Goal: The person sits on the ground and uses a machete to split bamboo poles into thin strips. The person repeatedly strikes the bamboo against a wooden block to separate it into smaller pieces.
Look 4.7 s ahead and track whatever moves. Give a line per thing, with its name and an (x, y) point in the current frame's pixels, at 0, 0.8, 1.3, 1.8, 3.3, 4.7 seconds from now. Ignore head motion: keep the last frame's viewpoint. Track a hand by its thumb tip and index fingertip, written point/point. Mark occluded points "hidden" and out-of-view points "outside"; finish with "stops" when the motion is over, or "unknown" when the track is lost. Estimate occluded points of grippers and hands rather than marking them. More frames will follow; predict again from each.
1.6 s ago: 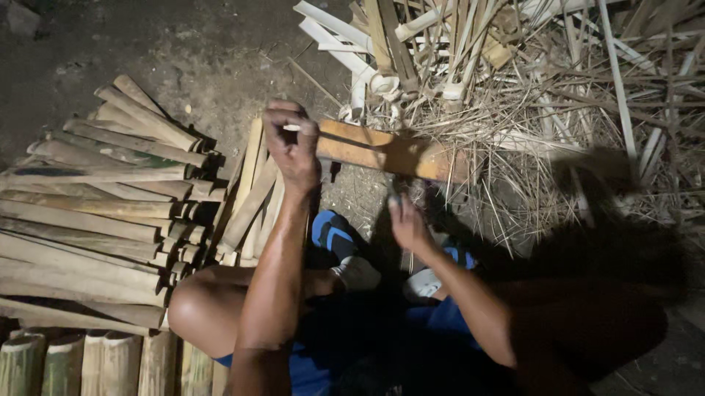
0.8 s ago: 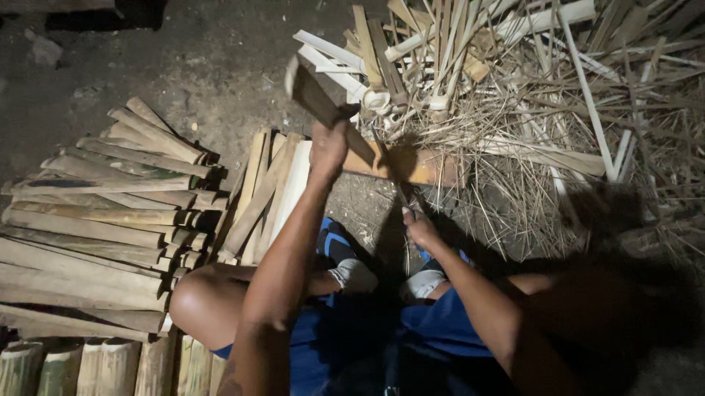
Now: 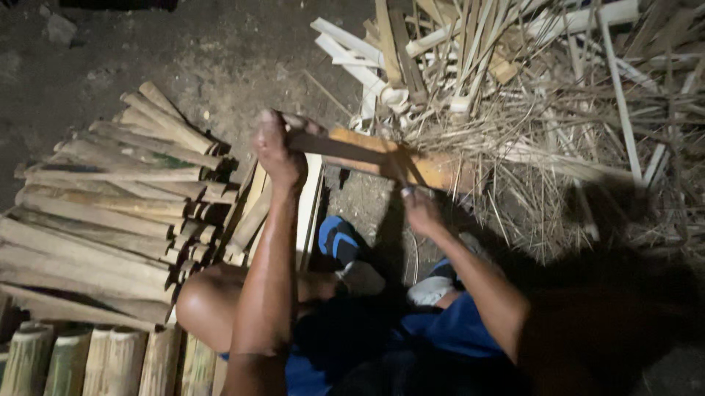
machete with blue handle: (397, 167) (375, 158) (385, 158) (375, 153) (302, 175) (476, 95)
tapered bamboo slat: (333, 147) (342, 124) (325, 113) (223, 92) (79, 258) hidden
split bamboo section: (310, 187) (310, 187) (310, 187) (310, 187) (287, 207) (459, 156)
left hand: (266, 115)/(296, 125) (335, 103)/(300, 87) (303, 80)/(259, 76) (269, 117)/(239, 113) (310, 210)/(303, 210) (454, 173)/(441, 116)
right hand: (403, 195)/(411, 191) (392, 197)/(396, 195) (393, 189)/(398, 193) (391, 190)/(391, 201) (331, 213)/(336, 214) (487, 201)/(486, 186)

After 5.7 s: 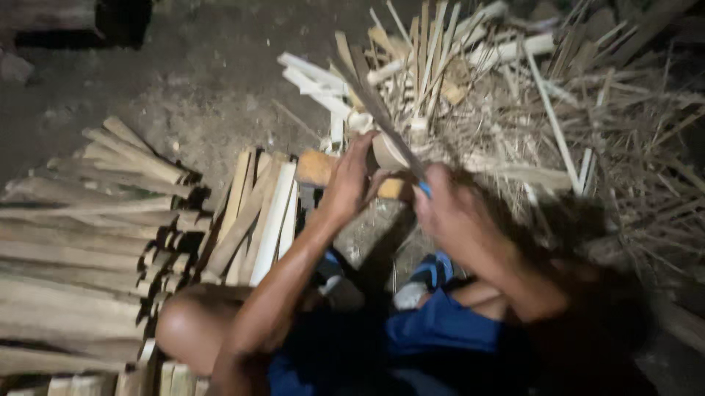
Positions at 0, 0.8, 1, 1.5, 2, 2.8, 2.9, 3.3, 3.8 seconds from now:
machete with blue handle: (380, 116) (394, 46) (364, 112) (345, 130) (357, 161) (337, 158) (345, 158) (357, 172) (356, 165)
split bamboo section: (388, 154) (390, 112) (375, 133) (355, 125) (389, 143) (307, 73) (300, 77) (299, 95) (290, 78)
left hand: (392, 172)/(376, 133) outside (346, 38)/(319, 35) (319, 70)/(308, 75) (335, 79)/(326, 81) (285, 38)/(297, 42) (262, 47)/(270, 45) (279, 61)/(278, 47) (297, 63)/(268, 42)
right hand: (422, 195)/(432, 179) (454, 134)/(463, 124) (396, 155)/(400, 144) (385, 158)/(388, 145) (392, 171)/(397, 163) (366, 204)/(373, 187) (362, 207)/(369, 193) (370, 208)/(374, 201) (374, 172)/(378, 165)

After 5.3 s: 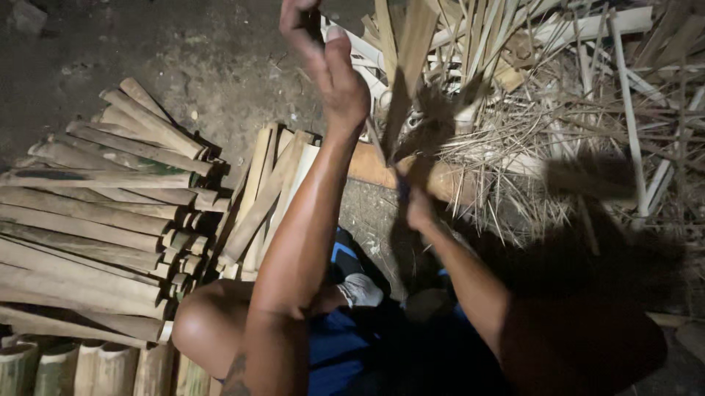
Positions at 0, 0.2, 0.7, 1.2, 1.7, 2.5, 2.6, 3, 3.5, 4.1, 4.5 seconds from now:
machete with blue handle: (382, 148) (391, 166) (409, 179) (360, 151) (356, 158) (370, 173) (388, 168) (344, 148) (389, 185) (362, 155) (385, 185)
split bamboo section: (347, 82) (336, 105) (320, 157) (346, 171) (343, 168) (335, 157) (333, 158) (338, 160) (342, 154) (335, 145) (317, 143)
left hand: (335, 43)/(314, 15) (303, 55)/(290, 29) (271, 114)/(260, 110) (345, 149)/(333, 143) (321, 148)/(314, 144) (298, 117)/(298, 110) (290, 120)/(289, 108) (331, 132)/(318, 121) (326, 123)/(310, 116) (305, 108)/(297, 112) (303, 117)/(269, 111)
right hand: (402, 196)/(410, 186) (420, 213)/(424, 208) (438, 227)/(441, 213) (406, 236)/(405, 242) (390, 226)/(390, 226) (384, 212)/(388, 205) (396, 206)/(400, 207) (387, 222)/(384, 226) (404, 213)/(406, 221) (381, 205)/(379, 210) (398, 212)/(403, 215)

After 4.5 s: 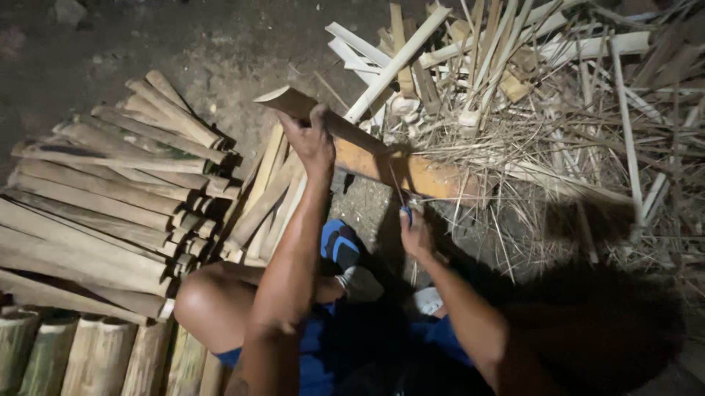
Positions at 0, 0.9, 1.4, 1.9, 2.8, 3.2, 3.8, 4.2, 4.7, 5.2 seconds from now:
machete with blue handle: (393, 176) (408, 172) (377, 161) (383, 159) (380, 134) (384, 139) (406, 162) (313, 149) (241, 185) (275, 181)
split bamboo section: (328, 123) (339, 114) (333, 133) (336, 128) (353, 121) (356, 112) (319, 123) (213, 131) (117, 197) (117, 197)
split bamboo section: hidden (297, 196) (297, 196) (297, 196) (297, 196) (297, 196) (297, 196) (297, 196) (297, 196) (285, 208)
left hand: (317, 96)/(285, 89) (360, 129)/(352, 125) (282, 99)/(297, 95) (293, 92)/(312, 92) (352, 88)/(323, 67) (350, 70)/(308, 58) (342, 121)/(327, 114) (279, 176)/(257, 180) (161, 200)/(115, 218) (289, 215)/(284, 210)
right hand: (405, 203)/(409, 206) (416, 214)/(416, 224) (389, 201)/(391, 198) (401, 209)/(402, 207) (413, 196)/(416, 200) (405, 195)/(406, 195) (418, 202)/(419, 214) (354, 195)/(360, 206) (295, 213)/(306, 223) (318, 219)/(325, 225)

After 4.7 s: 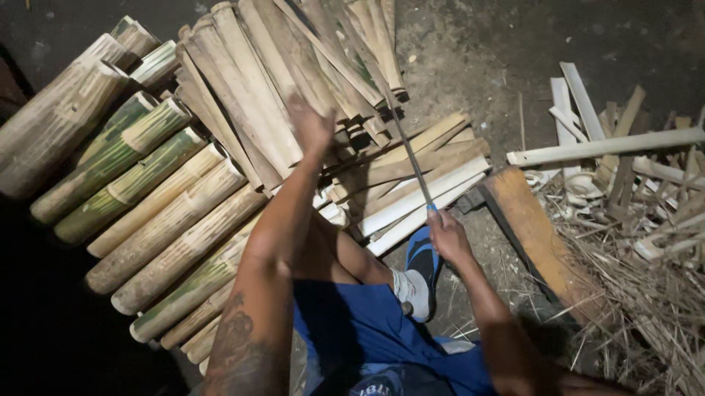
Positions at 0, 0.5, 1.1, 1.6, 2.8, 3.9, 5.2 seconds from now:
machete with blue handle: (410, 152) (435, 170) (537, 154) outside outside (622, 261) (568, 249)
split bamboo section: (424, 196) (419, 196) (464, 128) (653, 256) (699, 329) (652, 297) outside
left hand: (339, 110)/(299, 97) (410, 200)/(409, 192) (460, 153)/(451, 126) (630, 269)/(662, 214) (653, 323)/(695, 280) (688, 205)/(669, 183) outside
right hand: (432, 212)/(429, 225) (442, 231)/(442, 240) (496, 249)/(497, 250) (655, 368)/(685, 352) (663, 366)/(691, 371) (622, 309)/(636, 306) (560, 277)/(569, 278)

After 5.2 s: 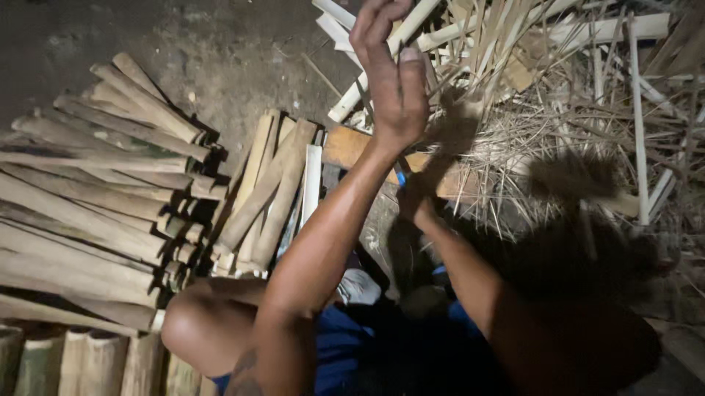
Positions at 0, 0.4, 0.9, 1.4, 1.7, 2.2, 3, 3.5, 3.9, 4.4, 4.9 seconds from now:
machete with blue handle: (394, 160) (395, 121) (402, 148) (445, 150) (403, 174) (351, 137) (395, 168) (369, 156) (396, 175) stops
split bamboo section: (399, 82) (375, 80) (387, 78) (338, 145) (348, 164) (356, 176) (340, 161) (354, 163) (360, 163) (360, 163) (367, 198)
left hand: (408, 58)/(395, 20) (375, 58)/(361, 18) (394, 52)/(381, 16) (299, 106)/(288, 86) (329, 135)/(319, 129) (355, 162)/(342, 156) (299, 130)/(294, 121) (342, 130)/(331, 133) (342, 131)/(335, 131) (347, 139)/(340, 130) (367, 167)/(362, 160)
right hand: (407, 183)/(414, 177) (409, 166)/(413, 166) (401, 178)/(414, 168) (444, 211)/(451, 201) (422, 224)/(426, 218) (402, 235)/(409, 220) (401, 209)/(408, 211) (383, 210)/(389, 205) (403, 212)/(409, 209) (406, 214)/(408, 209) (408, 211)/(412, 215)

